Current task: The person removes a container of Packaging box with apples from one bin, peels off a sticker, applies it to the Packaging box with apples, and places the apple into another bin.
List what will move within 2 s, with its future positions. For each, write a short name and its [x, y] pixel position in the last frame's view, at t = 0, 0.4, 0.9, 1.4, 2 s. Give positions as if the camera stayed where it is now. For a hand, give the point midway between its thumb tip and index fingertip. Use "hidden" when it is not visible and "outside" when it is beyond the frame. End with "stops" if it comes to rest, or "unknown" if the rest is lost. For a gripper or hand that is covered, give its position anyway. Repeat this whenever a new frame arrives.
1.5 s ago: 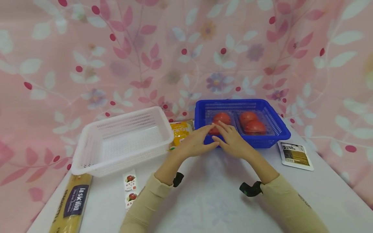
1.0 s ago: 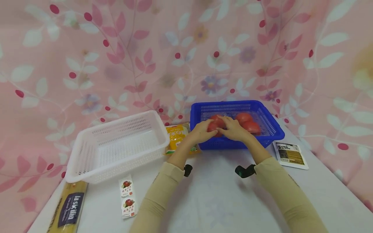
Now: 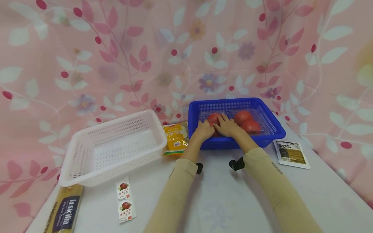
clear plastic box of red fruit: [214, 122] [213, 122] [214, 122] [217, 122] [219, 114]
left hand: [208, 123] [207, 122] [210, 122] [215, 121] [220, 113]
right hand: [215, 119] [214, 119] [216, 118] [219, 118] [223, 109]

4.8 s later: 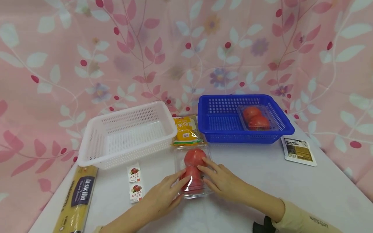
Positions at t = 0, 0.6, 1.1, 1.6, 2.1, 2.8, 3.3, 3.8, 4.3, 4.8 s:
white sticker backing strip: [135, 182] [135, 182] [135, 182] [135, 182] [138, 183] [138, 183] [137, 186] [139, 182] [156, 176] [182, 175]
fruit label sticker: [135, 174] [135, 174] [135, 174] [135, 174] [138, 176] [137, 175] [136, 177] [140, 170] [157, 163] [182, 161]
left hand: [185, 188] [179, 190] [147, 185] [137, 178] [141, 182] [140, 182] [137, 185] [139, 178] [154, 165] [179, 163]
right hand: [200, 175] [200, 174] [203, 171] [196, 172] [191, 187] [191, 190] [191, 190] [189, 190] [189, 185] [184, 175]

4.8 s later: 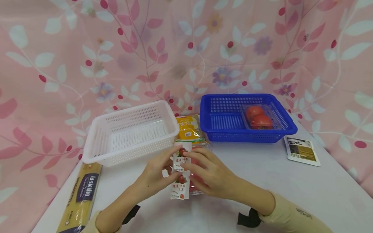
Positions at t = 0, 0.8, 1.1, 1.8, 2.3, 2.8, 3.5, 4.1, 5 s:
white sticker backing strip: [181, 171] [191, 174] [191, 172] [186, 181] [187, 189] [173, 182] [151, 180] stops
fruit label sticker: [182, 158] [192, 156] [193, 156] [193, 155] [199, 157] [197, 148] [199, 149] [195, 156] [195, 160]
left hand: [180, 161] [189, 164] [190, 165] [187, 172] [191, 187] [178, 182] [156, 185] [156, 182] [196, 169]
right hand: [185, 173] [189, 170] [192, 168] [196, 158] [201, 150] [205, 147] [203, 156] [199, 165] [199, 170]

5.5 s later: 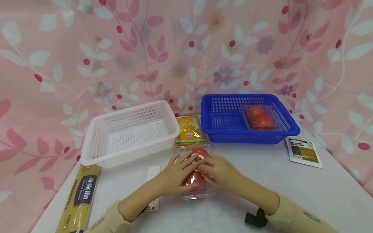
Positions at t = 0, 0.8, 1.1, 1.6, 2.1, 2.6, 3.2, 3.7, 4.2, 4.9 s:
clear plastic box of red fruit: [196, 171] [196, 171] [196, 171] [196, 171] [197, 172] [197, 172] [191, 165] [168, 143] [142, 128] [123, 133]
fruit label sticker: [197, 161] [197, 164] [197, 164] [197, 165] [196, 165] [198, 164] [190, 156] [168, 135] [142, 118] [125, 122]
left hand: [198, 174] [194, 181] [192, 183] [186, 178] [194, 178] [197, 179] [191, 170] [169, 145] [141, 124] [121, 124]
right hand: [198, 174] [200, 181] [201, 183] [206, 174] [200, 175] [199, 175] [192, 165] [170, 145] [143, 123] [125, 124]

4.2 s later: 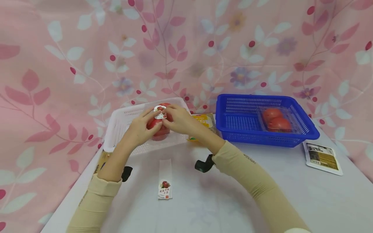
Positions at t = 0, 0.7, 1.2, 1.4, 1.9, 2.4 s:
clear plastic box of red fruit: [161, 120] [142, 125] [142, 133] [142, 132] [142, 132] [145, 130]
fruit label sticker: [160, 112] [144, 115] [143, 126] stops
left hand: [160, 117] [140, 117] [140, 129] [140, 130] [139, 129] [145, 119]
right hand: [161, 117] [144, 118] [143, 129] [143, 130] [142, 129] [149, 123]

